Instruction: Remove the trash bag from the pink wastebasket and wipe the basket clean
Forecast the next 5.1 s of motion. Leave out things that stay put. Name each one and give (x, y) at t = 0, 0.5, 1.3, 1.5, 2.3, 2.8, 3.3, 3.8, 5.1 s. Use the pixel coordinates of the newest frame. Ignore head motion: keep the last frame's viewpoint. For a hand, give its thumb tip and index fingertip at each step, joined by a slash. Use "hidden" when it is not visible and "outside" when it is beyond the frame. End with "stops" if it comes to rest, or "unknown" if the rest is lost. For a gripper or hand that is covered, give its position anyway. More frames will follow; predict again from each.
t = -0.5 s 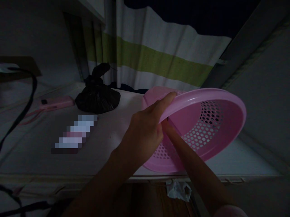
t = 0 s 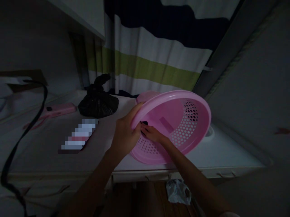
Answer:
pink perforated wastebasket: (170, 124) (166, 124) (162, 124) (165, 125) (165, 126) (167, 125) (166, 126) (169, 124) (168, 122)
black wiping cloth: (144, 124) (143, 122) (144, 120) (143, 123) (155, 115) (149, 128) (162, 113) hidden (152, 119)
left hand: (136, 122)/(144, 104) (133, 124)/(135, 107) (133, 143)/(126, 131) (133, 131)/(129, 118) (135, 113)/(146, 99) (139, 112)/(149, 96) (140, 113)/(149, 98) (140, 113)/(148, 99) (137, 111)/(143, 98)
right hand: (141, 128)/(138, 123) (136, 123)/(134, 124) (138, 124)/(138, 122) (138, 125)/(136, 122) (155, 121)/(152, 119) (150, 135)/(143, 130) (162, 121)/(160, 118) unknown

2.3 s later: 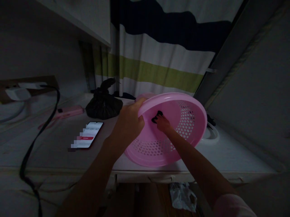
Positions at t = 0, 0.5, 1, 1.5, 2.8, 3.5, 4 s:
pink perforated wastebasket: (166, 127) (168, 126) (168, 127) (170, 125) (170, 123) (174, 130) (184, 126)
black wiping cloth: (157, 117) (152, 130) (165, 115) hidden (155, 121) (154, 125) (155, 122)
left hand: (138, 114)/(149, 101) (142, 113)/(151, 99) (142, 114)/(151, 100) (143, 115)/(150, 101) (140, 112)/(145, 101) (137, 132)/(131, 117) (147, 116)/(142, 92)
right hand: (158, 123)/(155, 121) (152, 136)/(146, 131) (164, 123)/(163, 120) unknown

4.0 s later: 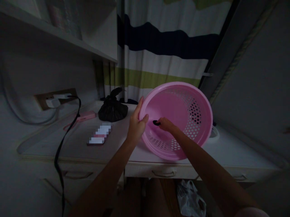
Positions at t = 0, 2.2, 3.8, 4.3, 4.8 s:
pink perforated wastebasket: (175, 119) (174, 125) (173, 126) (173, 128) (171, 127)
left hand: (148, 114)/(143, 96) (153, 107)/(155, 93) (149, 110)/(150, 95) stops

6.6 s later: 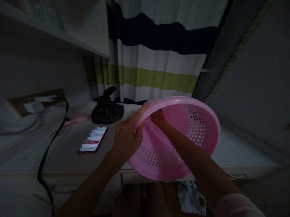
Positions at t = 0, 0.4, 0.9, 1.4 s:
black wiping cloth: (156, 104) (156, 105) (146, 118) hidden
left hand: (145, 121)/(148, 103) (143, 118)/(142, 101) (139, 118)/(139, 102) (144, 126)/(145, 108)

